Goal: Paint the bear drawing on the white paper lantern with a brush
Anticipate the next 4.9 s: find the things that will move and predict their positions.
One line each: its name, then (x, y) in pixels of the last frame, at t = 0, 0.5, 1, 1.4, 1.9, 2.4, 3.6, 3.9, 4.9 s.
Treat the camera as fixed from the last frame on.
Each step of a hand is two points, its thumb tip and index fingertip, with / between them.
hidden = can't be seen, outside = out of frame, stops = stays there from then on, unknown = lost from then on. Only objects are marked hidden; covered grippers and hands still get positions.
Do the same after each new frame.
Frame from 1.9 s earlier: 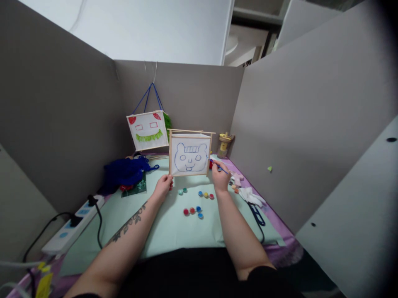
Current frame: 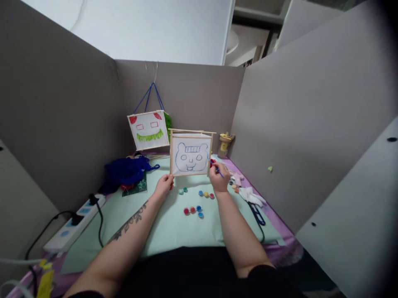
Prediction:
thin blue paintbrush: (218, 171) (217, 171) (219, 171) (220, 169) (216, 176) (219, 175) (206, 188) (207, 187) (211, 185)
right hand: (215, 167)/(212, 165) (214, 168)/(210, 167) (216, 170)/(212, 171) (217, 169)/(213, 166) (209, 178)/(210, 179) (214, 173)/(212, 177) (201, 188)/(204, 195) (204, 183)/(205, 189) (207, 181)/(207, 189)

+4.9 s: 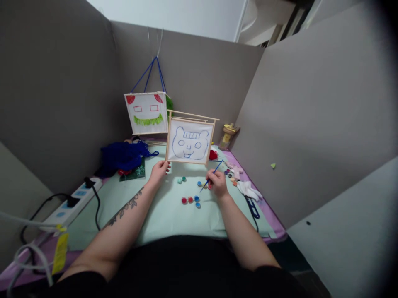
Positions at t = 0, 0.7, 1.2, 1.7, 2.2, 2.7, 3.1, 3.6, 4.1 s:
white paper lantern with blue bear drawing: (190, 139) (192, 138) (193, 139) (193, 139) (193, 139) (195, 141) (197, 144) stops
thin blue paintbrush: (211, 177) (202, 183) (201, 185) (200, 185) (200, 185) (217, 176) (218, 153) (208, 162) (207, 163)
left hand: (170, 162)/(170, 165) (170, 163)/(171, 165) (172, 163)/(172, 166) (172, 164)/(173, 166) (173, 164)/(173, 167) (176, 167)/(175, 170) (179, 173)/(178, 176) (181, 173)/(178, 178) (182, 173)/(178, 179)
right hand: (208, 173)/(207, 180) (198, 185)/(199, 191) (198, 187)/(201, 193) (197, 188)/(200, 194) (196, 187)/(200, 194) (214, 173)/(210, 179) (214, 153)/(207, 152) (204, 160)/(199, 155) (203, 160)/(198, 155)

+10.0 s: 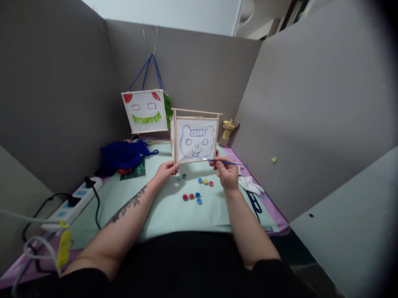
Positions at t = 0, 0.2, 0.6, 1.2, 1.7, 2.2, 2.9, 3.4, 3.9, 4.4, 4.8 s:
thin blue paintbrush: (223, 162) (223, 171) (208, 181) (205, 182) (207, 181) (229, 148) (211, 158) stops
right hand: (218, 162)/(215, 160) (216, 172)/(214, 177) (203, 184)/(203, 189) (202, 186)/(201, 191) (203, 184)/(203, 190) (220, 147)/(217, 148) (207, 155)/(203, 151) stops

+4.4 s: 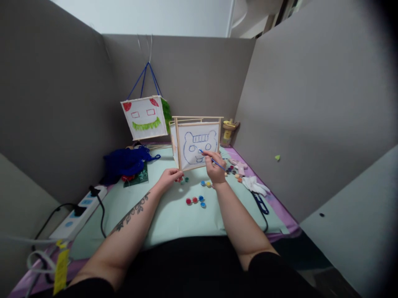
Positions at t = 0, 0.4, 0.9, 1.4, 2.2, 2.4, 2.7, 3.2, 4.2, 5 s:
white paper lantern with blue bear drawing: (198, 144) (198, 145) (198, 145) (197, 144) (198, 145) (198, 145) (198, 145) (198, 145) (192, 138) (192, 138)
thin blue paintbrush: (212, 160) (213, 160) (208, 161) (208, 161) (208, 161) (208, 161) (208, 160) (208, 161) (226, 161) (209, 180)
left hand: (184, 172)/(184, 177) (184, 173)/(184, 178) (184, 172)/(184, 178) (184, 173)/(184, 178) (184, 173)/(184, 178) (184, 173)/(184, 178) (184, 173)/(184, 178) (184, 173)/(184, 178) (175, 164)/(175, 169) (176, 164)/(175, 170)
right hand: (207, 157)/(203, 153) (208, 157)/(203, 153) (204, 159)/(199, 156) (203, 159)/(198, 156) (204, 159)/(199, 155) (204, 159)/(199, 156) (205, 159)/(200, 155) (203, 159)/(198, 155) (218, 160)/(214, 156) (204, 185)/(204, 190)

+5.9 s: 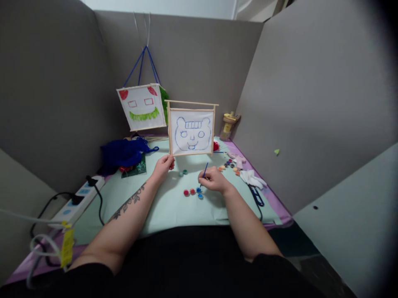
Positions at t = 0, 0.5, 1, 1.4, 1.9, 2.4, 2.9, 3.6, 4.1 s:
thin blue paintbrush: (204, 175) (228, 160) (226, 157) (226, 143) (215, 151) stops
right hand: (200, 179)/(200, 184) (221, 159)/(216, 159) (224, 156)/(220, 150) (222, 141)/(219, 136) (212, 149)/(208, 144) stops

